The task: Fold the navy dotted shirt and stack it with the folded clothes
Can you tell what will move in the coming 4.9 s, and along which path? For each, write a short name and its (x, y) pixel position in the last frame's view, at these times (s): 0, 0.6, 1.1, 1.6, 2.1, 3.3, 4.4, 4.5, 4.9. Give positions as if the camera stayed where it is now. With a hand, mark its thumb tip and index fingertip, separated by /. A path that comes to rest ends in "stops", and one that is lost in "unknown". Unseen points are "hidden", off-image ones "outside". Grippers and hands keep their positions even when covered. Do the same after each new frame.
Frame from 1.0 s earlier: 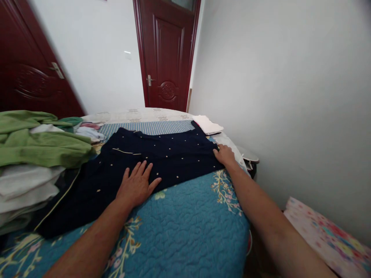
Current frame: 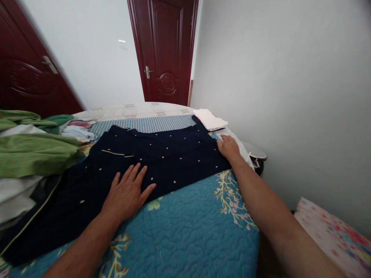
navy dotted shirt: (145, 159) (152, 164) (156, 165) (152, 163) (154, 165) (152, 166) (156, 168) (157, 167) (159, 165)
left hand: (153, 185)/(146, 168) (155, 185)/(148, 168) (150, 182)/(142, 164) (122, 178)/(111, 169) (122, 176)/(109, 169) (120, 182)/(109, 170) (85, 208)/(87, 193) (87, 193)/(90, 180) (91, 182)/(85, 173)
right hand: (218, 140)/(221, 136) (184, 162)/(186, 151) (192, 154)/(192, 142) (142, 179)/(144, 164) (200, 151)/(204, 144) (220, 158)/(228, 153) (220, 158)/(226, 154) (220, 158)/(226, 155) (216, 159)/(215, 153)

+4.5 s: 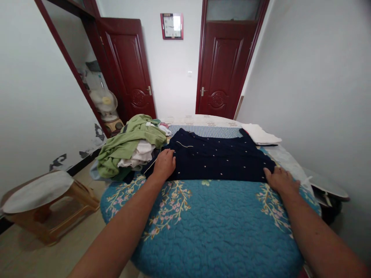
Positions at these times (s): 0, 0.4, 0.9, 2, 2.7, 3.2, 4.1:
left hand: (174, 158)/(175, 153) (172, 155)/(169, 150) (169, 154)/(172, 151) (172, 151)/(174, 149) (177, 159)/(180, 152) (181, 167)/(185, 155) (184, 176)/(181, 175)
right hand: (266, 169)/(274, 168) (261, 166)/(261, 162) (198, 148)/(194, 145) (197, 149)/(193, 149) (194, 163)/(188, 158) (198, 158)/(193, 155) (203, 158)/(201, 157)

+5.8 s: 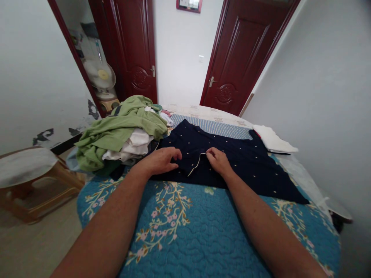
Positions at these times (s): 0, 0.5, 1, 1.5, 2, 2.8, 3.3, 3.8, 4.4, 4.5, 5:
left hand: (175, 165)/(180, 159) (177, 161)/(181, 160) (176, 163)/(177, 163) (186, 167)/(185, 167) (185, 163)/(183, 166) (173, 151)/(173, 153) (195, 173)/(188, 157) (194, 172)/(180, 154) (185, 166)/(168, 151) (182, 168)/(167, 152) (174, 172)/(162, 156)
right hand: (209, 153)/(206, 153) (206, 156)/(203, 154) (210, 156)/(207, 156) (202, 158)/(198, 153) (202, 159)/(202, 164) (202, 158)/(200, 159) (190, 164)/(190, 154) (193, 161)/(200, 151) (196, 160)/(204, 150) stops

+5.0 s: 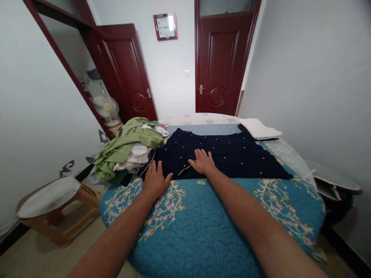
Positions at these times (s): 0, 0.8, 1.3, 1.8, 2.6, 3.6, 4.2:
navy dotted shirt: (208, 156) (204, 155) (202, 154) (204, 156) (204, 157) (201, 161) (200, 159)
left hand: (171, 173)/(160, 161) (189, 166)/(186, 156) (188, 166)/(186, 156) (188, 167)/(182, 157) (177, 139)/(175, 137) (179, 134)/(177, 134) (178, 131)/(176, 130)
right hand: (189, 159)/(196, 150) (191, 158)/(198, 149) (230, 156)/(236, 148) (258, 158)/(262, 153) (257, 141)/(256, 142) (242, 134)/(241, 135) (249, 127)/(250, 127)

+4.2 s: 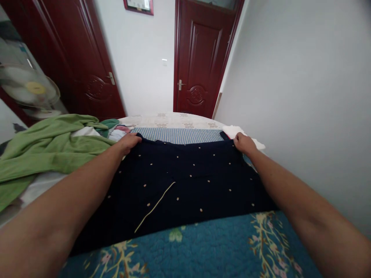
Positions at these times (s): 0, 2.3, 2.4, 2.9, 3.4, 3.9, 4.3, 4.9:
navy dotted shirt: (177, 182) (181, 195) (179, 196) (183, 197) (182, 193) (177, 191) stops
left hand: (146, 142)/(144, 139) (108, 199)/(103, 200) (105, 210)/(103, 210) (110, 189)/(115, 187) (120, 175)/(126, 163) (118, 165)/(115, 164) (116, 167)/(114, 165) (113, 165)/(113, 163)
right hand: (236, 139)/(236, 140) (261, 175)/(258, 172) (260, 178)/(256, 172) (260, 178)/(256, 173) (259, 180)/(254, 173) (251, 163)/(250, 160) (244, 160)/(243, 162) unknown

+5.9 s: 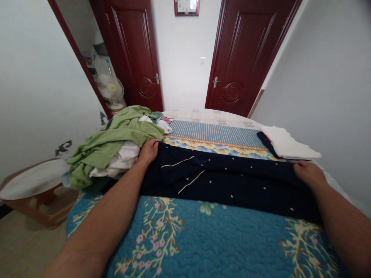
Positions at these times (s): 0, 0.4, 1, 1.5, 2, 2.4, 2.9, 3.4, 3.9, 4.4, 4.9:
left hand: (158, 142)/(162, 143) (162, 142)/(165, 139) (187, 161)/(187, 163) (179, 168)/(178, 166) (172, 178)/(182, 174) (181, 185)/(177, 186) (185, 177)/(186, 172) (203, 181)/(207, 183) (199, 180)/(205, 175) (194, 179)/(204, 182) (204, 178)/(211, 173)
right hand: (295, 164)/(291, 166) (293, 166)/(289, 167) (237, 175)/(234, 168) (235, 176)/(232, 171) (228, 178)/(225, 167) (237, 176)/(234, 171) (249, 176)/(246, 172) (261, 176)/(259, 174) (284, 183)/(276, 180) (236, 178)/(230, 173) (234, 185)/(222, 180)

